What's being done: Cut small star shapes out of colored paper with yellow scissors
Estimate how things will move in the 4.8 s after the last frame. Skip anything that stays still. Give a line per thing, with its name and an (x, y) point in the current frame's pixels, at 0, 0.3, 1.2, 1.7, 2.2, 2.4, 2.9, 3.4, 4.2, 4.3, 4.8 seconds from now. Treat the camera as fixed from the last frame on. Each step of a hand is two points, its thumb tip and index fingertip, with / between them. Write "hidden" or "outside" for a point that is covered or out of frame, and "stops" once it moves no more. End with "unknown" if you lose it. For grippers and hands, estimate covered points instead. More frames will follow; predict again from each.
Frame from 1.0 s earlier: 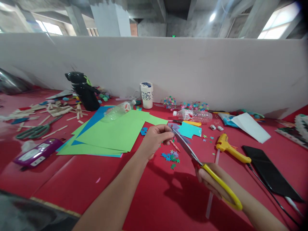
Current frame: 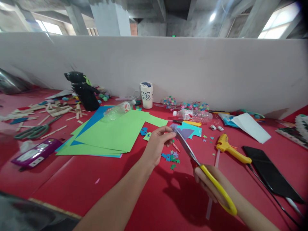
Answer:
yellow-handled scissors: (203, 167) (202, 167) (217, 154) (228, 147) (216, 152) (219, 149) (217, 149) (216, 147) (202, 159) (203, 159) (206, 157)
purple paper with star cutouts: (182, 132) (182, 131) (195, 151) (203, 149) (194, 157) (163, 133) (161, 137) (154, 136) stops
turquoise paper with drawn stars: (191, 130) (191, 130) (191, 130) (191, 130) (191, 130) (191, 130) (191, 130) (189, 127) (178, 112) (184, 116) (195, 122)
left hand: (176, 134)/(174, 136) (176, 134)/(174, 135) (189, 148)/(186, 149) (180, 157)/(177, 160) (189, 155)/(185, 155) (159, 134)/(159, 135) (158, 131)/(157, 128) (179, 132)/(178, 122) (166, 123)/(163, 122) (171, 126)/(167, 124) (181, 129)/(178, 127)
right hand: (193, 168)/(200, 182) (190, 168)/(201, 182) (200, 156)/(209, 168) (210, 148)/(214, 157) (202, 153)/(209, 165) (205, 150)/(210, 161) (204, 150)/(209, 160) (204, 148)/(211, 157) (195, 164)/(206, 172) (196, 163)/(205, 172) (199, 156)/(200, 169)

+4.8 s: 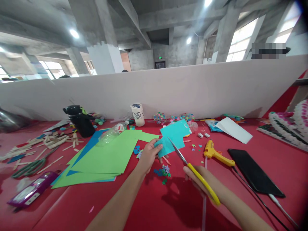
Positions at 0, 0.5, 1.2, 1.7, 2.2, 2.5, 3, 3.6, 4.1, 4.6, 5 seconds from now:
yellow-handled scissors: (191, 167) (192, 165) (194, 163) (194, 163) (197, 160) (198, 159) (200, 160) (189, 173) (190, 174) stops
turquoise paper with drawn stars: (171, 138) (173, 143) (173, 143) (172, 147) (177, 165) (178, 169) (175, 157) (155, 143) stops
left hand: (164, 145)/(164, 143) (167, 146)/(166, 144) (169, 145)/(170, 142) (170, 146)/(169, 145) (179, 165)/(176, 159) (180, 168)/(178, 159) (180, 166)/(179, 173) (162, 150)/(163, 155) (159, 148)/(161, 150) stops
right hand: (183, 168)/(188, 180) (184, 165)/(190, 179) (186, 162)/(191, 179) (185, 161)/(196, 179) (185, 164)/(195, 173) (188, 165)/(194, 173) (188, 164)/(192, 174) (180, 178)/(183, 184) (181, 179)/(188, 187) (179, 180)/(192, 190) (178, 180)/(191, 190)

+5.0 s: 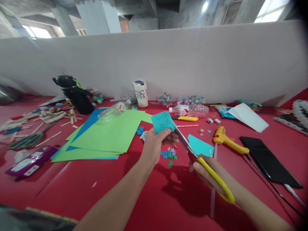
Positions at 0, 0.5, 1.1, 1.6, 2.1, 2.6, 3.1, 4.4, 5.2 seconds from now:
turquoise paper with drawn stars: (163, 123) (162, 122) (162, 123) (162, 122) (162, 123) (162, 125) (164, 129) (168, 132) (162, 122)
left hand: (170, 129)/(173, 132) (171, 130)/(173, 132) (171, 130)/(172, 133) (170, 130)/(172, 133) (171, 130)/(172, 133) (171, 131)/(169, 133) (173, 132)/(169, 130) (175, 134)/(176, 137) (169, 129)/(165, 132)
right hand: (190, 164)/(203, 174) (189, 162)/(197, 175) (189, 161)/(196, 173) (188, 160)/(196, 172) (189, 161)/(197, 172) (195, 160)/(197, 172) (192, 159)/(193, 173) (191, 158)/(192, 173) (187, 159)/(195, 172)

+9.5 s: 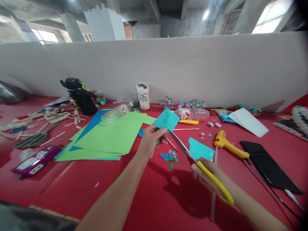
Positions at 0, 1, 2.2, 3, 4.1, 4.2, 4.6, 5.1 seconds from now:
turquoise paper with drawn stars: (167, 121) (166, 124) (166, 123) (167, 120) (170, 124) (170, 124) (173, 121) (177, 124)
left hand: (167, 129)/(166, 132) (172, 132)/(172, 134) (171, 131)/(170, 134) (170, 130)/(169, 133) (169, 134)/(169, 136) (169, 134)/(168, 136) (172, 132)/(171, 136) (170, 129)/(169, 133)
right hand: (188, 167)/(197, 178) (189, 162)/(192, 178) (186, 163)/(195, 175) (187, 167)/(195, 176) (193, 163)/(200, 179) (192, 163)/(200, 179) (190, 162)/(198, 176) (188, 164)/(198, 176)

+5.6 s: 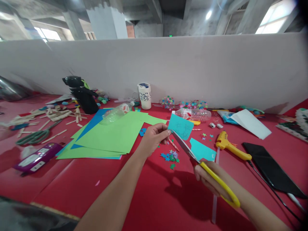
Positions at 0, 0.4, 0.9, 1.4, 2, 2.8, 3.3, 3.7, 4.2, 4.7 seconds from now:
turquoise paper with drawn stars: (180, 126) (181, 124) (182, 127) (182, 127) (181, 127) (184, 128) (183, 128) (178, 122) (176, 121) (176, 121)
right hand: (195, 164)/(201, 180) (195, 164)/(201, 179) (195, 164)/(202, 179) (193, 164)/(203, 179) (195, 164)/(201, 180) (195, 162)/(203, 179) (193, 165)/(201, 180) (196, 165)/(200, 179) (191, 162)/(196, 177) (188, 164)/(198, 178)

